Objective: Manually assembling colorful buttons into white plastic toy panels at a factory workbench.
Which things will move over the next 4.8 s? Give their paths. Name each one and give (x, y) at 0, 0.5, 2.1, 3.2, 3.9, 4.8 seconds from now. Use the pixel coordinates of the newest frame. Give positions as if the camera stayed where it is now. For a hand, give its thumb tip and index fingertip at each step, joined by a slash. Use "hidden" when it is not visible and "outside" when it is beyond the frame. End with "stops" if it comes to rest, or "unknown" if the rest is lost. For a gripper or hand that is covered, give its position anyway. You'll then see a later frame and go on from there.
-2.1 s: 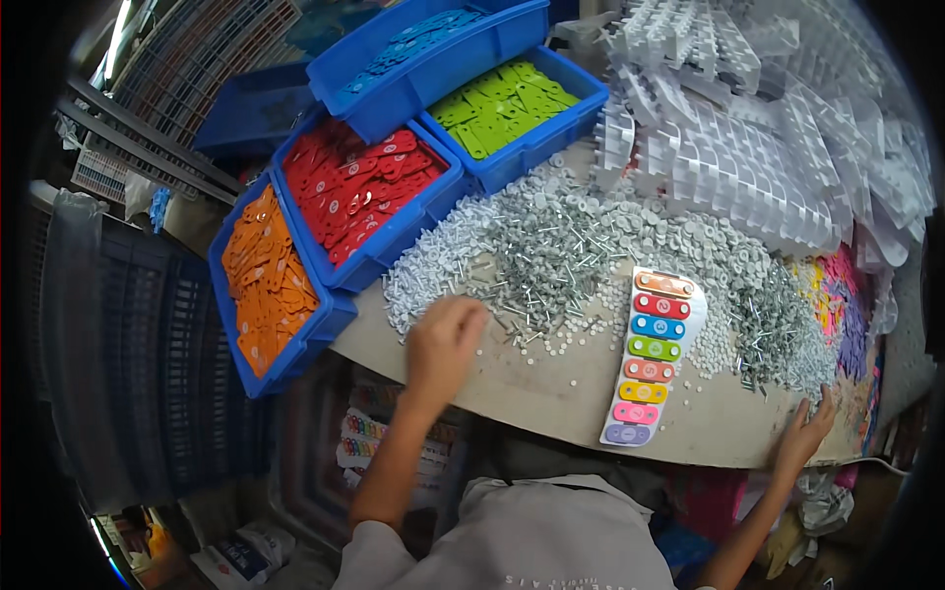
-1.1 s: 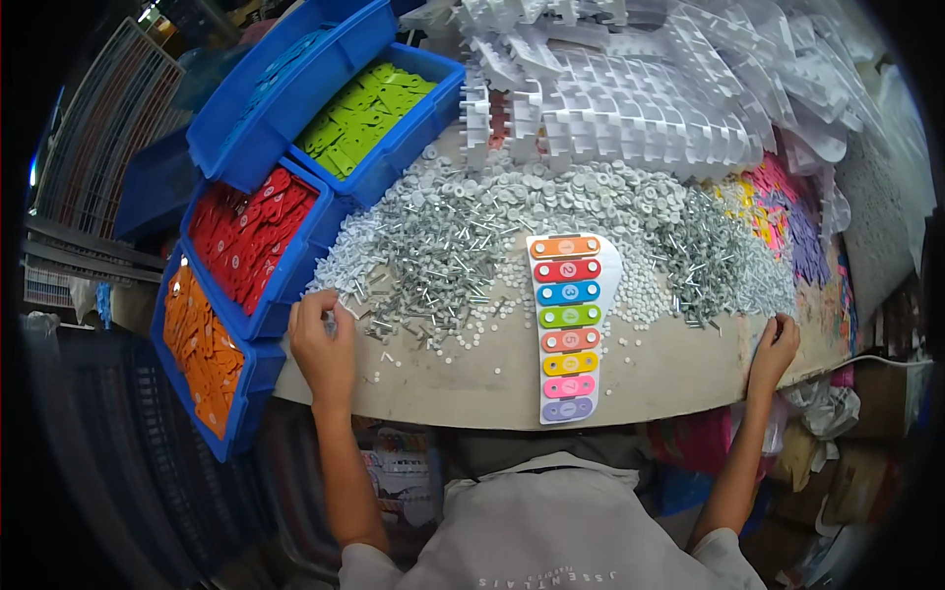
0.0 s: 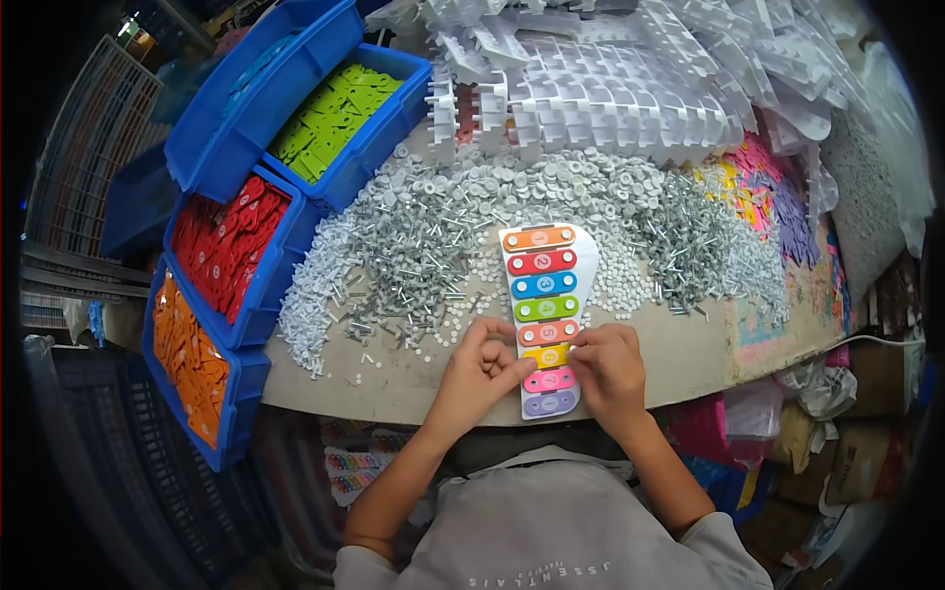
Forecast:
left hand: (527, 361)/(519, 332) (543, 357)/(523, 319) (328, 322)/(328, 316) (523, 391)/(529, 382) (516, 381)/(522, 377) (537, 386)/(529, 375)
right hand: (576, 358)/(579, 354) (570, 356)/(578, 345) (755, 313)/(757, 309) (749, 301)/(749, 302) (745, 306)/(746, 301) (584, 385)/(583, 383)

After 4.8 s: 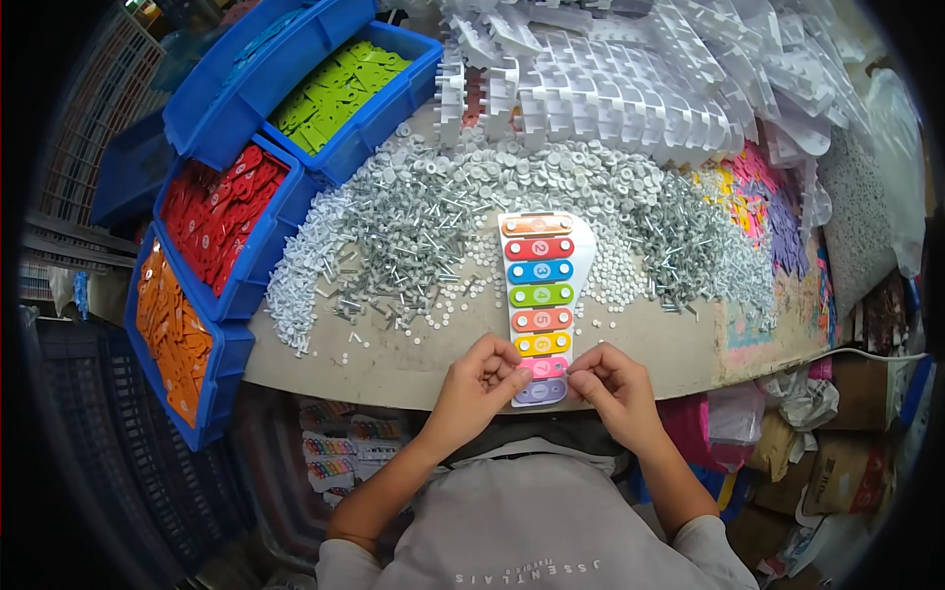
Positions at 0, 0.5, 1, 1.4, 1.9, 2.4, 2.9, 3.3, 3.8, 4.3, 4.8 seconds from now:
toy xylophone with colorful keys: (542, 307) (542, 307) (542, 307) (542, 307) (542, 307) (542, 307) (542, 307) (542, 307) (549, 302) (392, 378) (364, 434)
left hand: (527, 374)/(519, 362) (535, 374)/(519, 337) (529, 369)/(519, 336) (446, 355)/(445, 355) (321, 297)/(321, 282) (436, 359)/(432, 344) (523, 404)/(525, 397) (534, 396)/(508, 343) (550, 386)/(533, 359) (491, 473)/(415, 386) (374, 422)/(370, 420)
right hand: (574, 375)/(574, 373) (563, 365)/(573, 368) (547, 366)/(560, 375) (730, 297)/(733, 293) (725, 295)/(728, 297) (728, 307)/(729, 302) (574, 398)/(587, 370) (570, 390)/(580, 371) (570, 376)/(568, 363) (496, 459)/(497, 454) (513, 361)/(514, 358)

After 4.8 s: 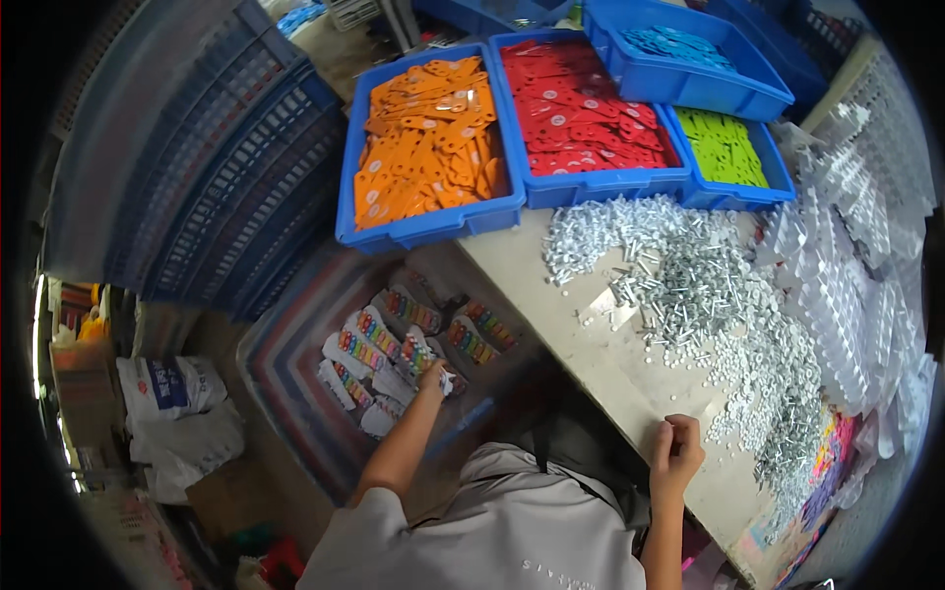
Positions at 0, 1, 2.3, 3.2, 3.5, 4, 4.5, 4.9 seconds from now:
white plastic xylophone base: hidden hidden (742, 363) (732, 406) stops
left hand: (440, 358)/(434, 352) (646, 430)/(643, 430) (714, 412)/(709, 371) (707, 366)/(715, 348) (693, 353)/(694, 347) (704, 348)/(711, 340) (740, 360)/(743, 350) (743, 367)/(744, 358)
right hand: (664, 423)/(666, 423) (749, 386)/(760, 382) (676, 451)/(715, 431) (770, 420)/(776, 417) (776, 411)/(782, 398) (749, 363)/(756, 356) (762, 382)/(769, 374) (766, 413)/(773, 417)

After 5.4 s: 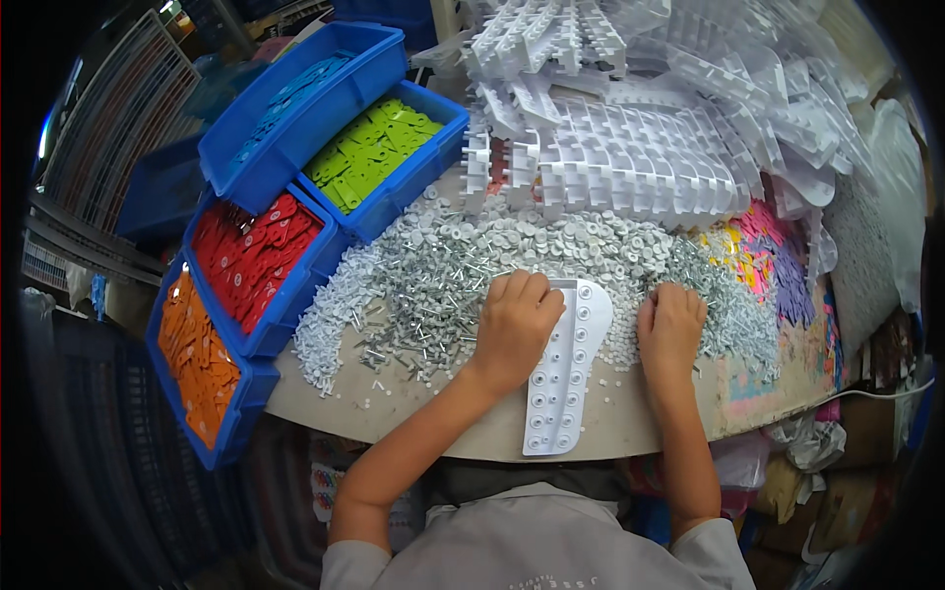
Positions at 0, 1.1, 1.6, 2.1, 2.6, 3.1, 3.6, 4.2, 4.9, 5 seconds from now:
left hand: (557, 314)/(553, 311) (469, 302)/(467, 299) (555, 349)/(551, 346) (560, 359)/(556, 355) (461, 336)/(461, 329) (458, 345)/(459, 338) (519, 382)/(518, 372) (554, 397)/(555, 387) (460, 358)/(456, 357) (460, 358)/(454, 358)
right hand: (651, 301)/(656, 303) (566, 342)/(563, 328) (649, 312)/(656, 306) (652, 317)/(657, 311) (668, 328)/(668, 320) (572, 381)/(568, 368) (567, 388)/(562, 376) (644, 317)/(642, 311) (623, 364)/(617, 352) (594, 393)/(589, 384)

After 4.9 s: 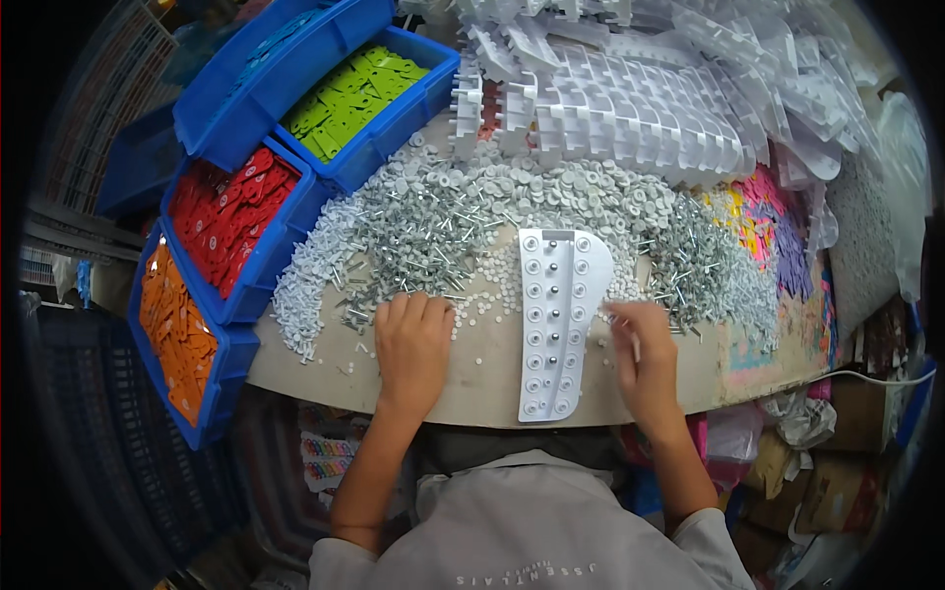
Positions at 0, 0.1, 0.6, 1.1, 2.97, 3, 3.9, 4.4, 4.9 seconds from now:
left hand: (451, 316)/(446, 315) (451, 317)/(445, 316) (529, 378)/(532, 362) (546, 401)/(545, 394) (528, 246)/(526, 238) (529, 245)/(526, 238) (465, 207)/(467, 201) (499, 211)/(499, 204) (516, 237)/(515, 224)
right hand: (625, 325)/(619, 311) (594, 355)/(589, 345) (565, 392)/(556, 381) (585, 378)/(570, 366) (585, 247)/(594, 244) (584, 247)/(593, 244) (629, 264)/(628, 254) (613, 256)/(612, 245) (618, 257)/(618, 250)

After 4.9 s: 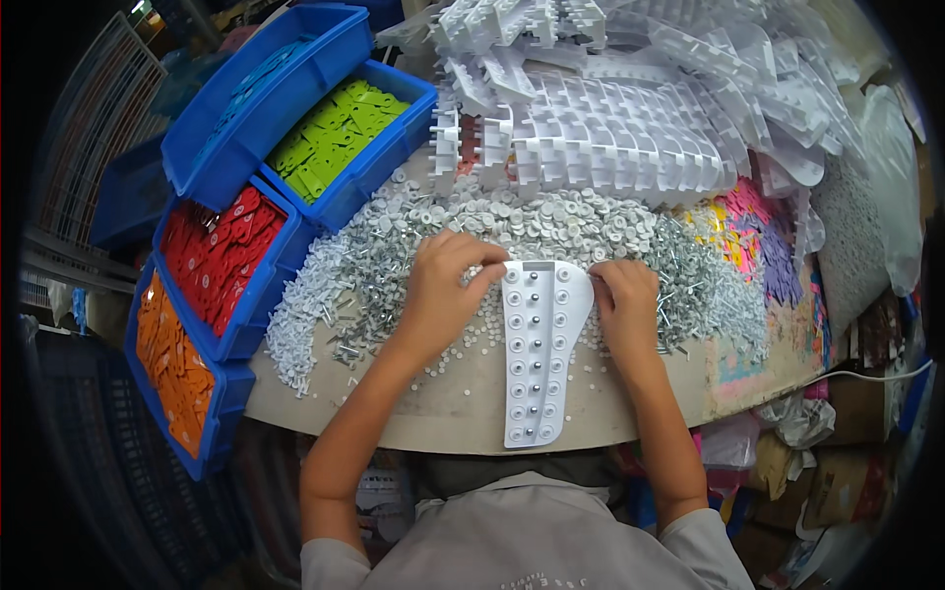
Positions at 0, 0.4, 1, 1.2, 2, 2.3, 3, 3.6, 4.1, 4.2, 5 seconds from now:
left hand: (496, 271)/(494, 259) (515, 297)/(514, 291) (517, 304)/(509, 300) (512, 308)/(505, 301) (498, 245)/(496, 240) (500, 245)/(502, 238) (519, 326)/(516, 316) (500, 311)/(499, 302) (498, 250)/(500, 242) (496, 251)/(498, 244) (515, 348)/(518, 339)
right hand: (599, 283)/(599, 275) (573, 299)/(570, 292) (569, 300)/(571, 293) (592, 307)/(591, 297) (599, 332)/(606, 326) (581, 311)/(583, 305) (562, 324)/(567, 315) (566, 324)/(571, 320) (618, 282)/(618, 275) (608, 272)/(612, 265) (564, 347)/(564, 341)

